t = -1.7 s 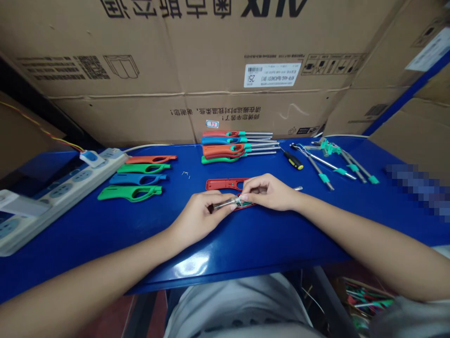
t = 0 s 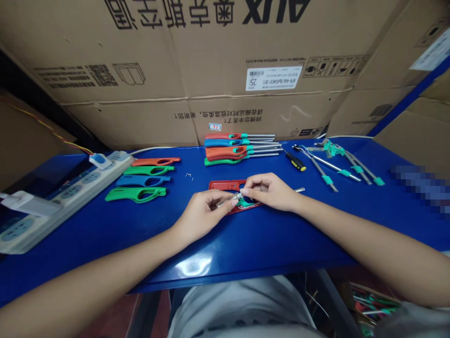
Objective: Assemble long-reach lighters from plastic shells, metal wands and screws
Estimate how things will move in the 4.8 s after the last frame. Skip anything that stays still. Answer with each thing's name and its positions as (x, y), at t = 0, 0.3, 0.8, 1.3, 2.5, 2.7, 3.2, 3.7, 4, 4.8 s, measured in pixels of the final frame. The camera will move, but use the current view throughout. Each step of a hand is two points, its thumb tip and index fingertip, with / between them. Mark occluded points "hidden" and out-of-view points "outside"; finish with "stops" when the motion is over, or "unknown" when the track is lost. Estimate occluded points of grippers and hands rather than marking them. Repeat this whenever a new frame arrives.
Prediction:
left hand: (239, 201)/(239, 202) (238, 202)/(241, 200) (238, 202)/(243, 200) (238, 204)/(241, 198) (234, 199)/(235, 189) (232, 203)/(232, 201) (230, 210)/(232, 207) stops
right hand: (239, 194)/(246, 197) (240, 193)/(244, 195) (239, 193)/(246, 197) (237, 196)/(246, 199) (240, 187)/(245, 194) (245, 181)/(242, 182) (244, 184)/(241, 182) (244, 199)/(236, 198) (248, 212)/(235, 211) (247, 216)/(234, 214)

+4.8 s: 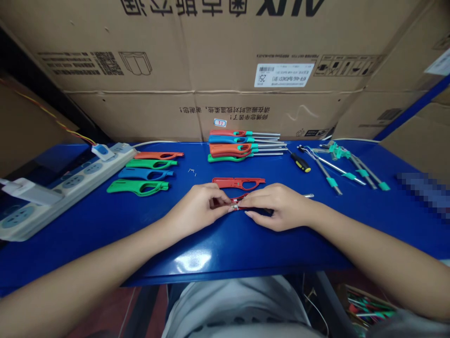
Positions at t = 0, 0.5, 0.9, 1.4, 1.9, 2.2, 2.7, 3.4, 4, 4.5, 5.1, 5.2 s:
red lighter cover shell half: (237, 183) (237, 183) (237, 183) (237, 183) (237, 183) (238, 183) (240, 182) (237, 184) (237, 197) stops
metal wand with teal collar: (309, 196) hidden hidden hidden hidden hidden hidden hidden hidden hidden (302, 188) (302, 188)
left hand: (233, 207)/(234, 207) (235, 210)/(236, 200) (239, 220)/(252, 209) (237, 217)/(252, 208) (237, 215)/(251, 207) (234, 210)/(250, 207) (233, 205)/(246, 202) (229, 193)/(235, 179) (231, 205)/(233, 194) stops
right hand: (250, 215)/(237, 212) (262, 200)/(253, 201) (265, 203)/(262, 207) (262, 203)/(262, 206) (260, 205)/(263, 207) (261, 189)/(252, 191) (260, 184)/(258, 185) (255, 186)/(249, 179) (248, 205)/(242, 192) stops

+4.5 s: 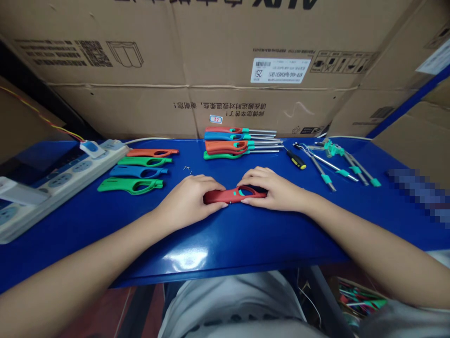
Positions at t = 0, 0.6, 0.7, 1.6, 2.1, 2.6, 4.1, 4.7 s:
red lighter shell half with teal trigger: (236, 200) (234, 200) (234, 200) (235, 201) (235, 195) (235, 182) (235, 195) (225, 180)
red lighter cover shell half: (232, 194) (232, 194) (231, 194) (232, 195) (233, 191) (235, 178) (235, 191) (224, 177)
metal wand with teal collar: hidden (298, 185) (298, 185) (300, 187) (305, 185) hidden (301, 182) (256, 170)
left hand: (225, 204)/(227, 194) (226, 205)/(226, 194) (226, 205)/(226, 194) (226, 206)/(226, 195) (229, 199)/(229, 195) (221, 187)/(224, 177) (230, 200)/(232, 192) (218, 186)/(217, 182)
right hand: (244, 202)/(238, 190) (243, 201)/(235, 188) (243, 201)/(235, 188) (243, 202)/(237, 189) (247, 195)/(247, 190) (251, 184)/(249, 180) (247, 192)/(250, 191) (263, 172)/(262, 169)

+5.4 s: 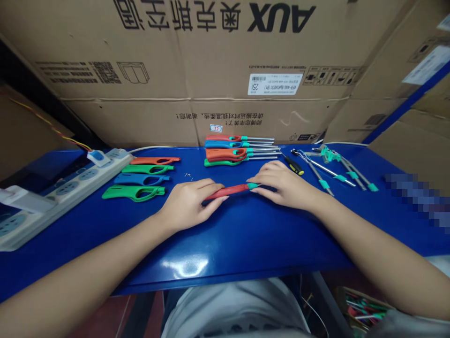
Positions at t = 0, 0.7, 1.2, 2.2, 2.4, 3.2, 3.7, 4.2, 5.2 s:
red lighter shell half with teal trigger: (229, 192) (228, 202) (231, 197) (233, 200) (237, 202) (239, 210) (249, 209) stops
red lighter cover shell half: (228, 190) (226, 198) (230, 193) (233, 195) (236, 197) (238, 207) (249, 205) stops
metal wand with teal collar: (255, 187) (250, 197) (253, 190) (278, 192) (280, 191) (283, 191) (269, 197) (302, 190) (305, 188)
black and yellow screwdriver: (295, 168) (295, 168) (295, 168) (293, 161) (307, 143) (208, 173) (250, 144) (261, 156) (262, 160)
small silver screw: hidden hidden hidden hidden hidden (190, 180) (209, 161) (233, 193) (226, 196)
left hand: (225, 200)/(225, 191) (229, 201)/(224, 210) (229, 204)/(231, 195) (220, 201)/(230, 190) (221, 205)/(232, 193) (232, 217)/(241, 206) (239, 219)/(242, 205) (232, 205)/(229, 199) (231, 199)/(230, 198)
right hand: (253, 192)/(247, 185) (250, 198)/(248, 198) (252, 194)/(249, 193) (289, 167)/(294, 159) (295, 147)/(295, 144) (212, 177)/(209, 173) (261, 136)/(256, 142) (265, 139)/(262, 153) (269, 137)/(261, 155)

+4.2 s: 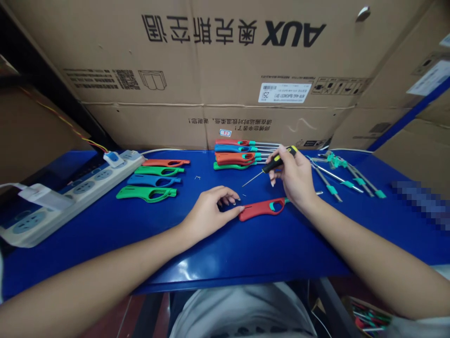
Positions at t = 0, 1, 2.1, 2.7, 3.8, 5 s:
black and yellow screwdriver: (277, 161) (280, 164) (278, 172) (280, 167) (269, 175) (267, 175)
small silver screw: (244, 195) (238, 198) (249, 222) (249, 216) (245, 207) (248, 209)
left hand: (243, 208)/(240, 201) (243, 202)/(242, 200) (254, 227)/(255, 229) (253, 221)/(252, 219) (247, 221)/(252, 207) (247, 221)/(246, 214)
right hand: (279, 144)/(274, 157) (284, 143)/(274, 159) (256, 191)/(255, 149) (260, 184)/(266, 144) (251, 190)/(259, 154) (251, 191)/(250, 155)

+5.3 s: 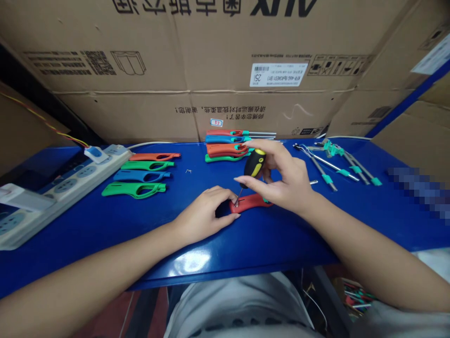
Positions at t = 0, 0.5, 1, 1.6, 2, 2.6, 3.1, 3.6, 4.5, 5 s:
right hand: (240, 180)/(242, 145) (251, 162)/(246, 139) (254, 164)/(240, 141) (251, 162)/(248, 146) (251, 169)/(245, 150) (256, 166)/(240, 146) (254, 166)/(238, 147) (245, 174)/(241, 153) (256, 173)/(240, 155) (257, 167)/(236, 149)

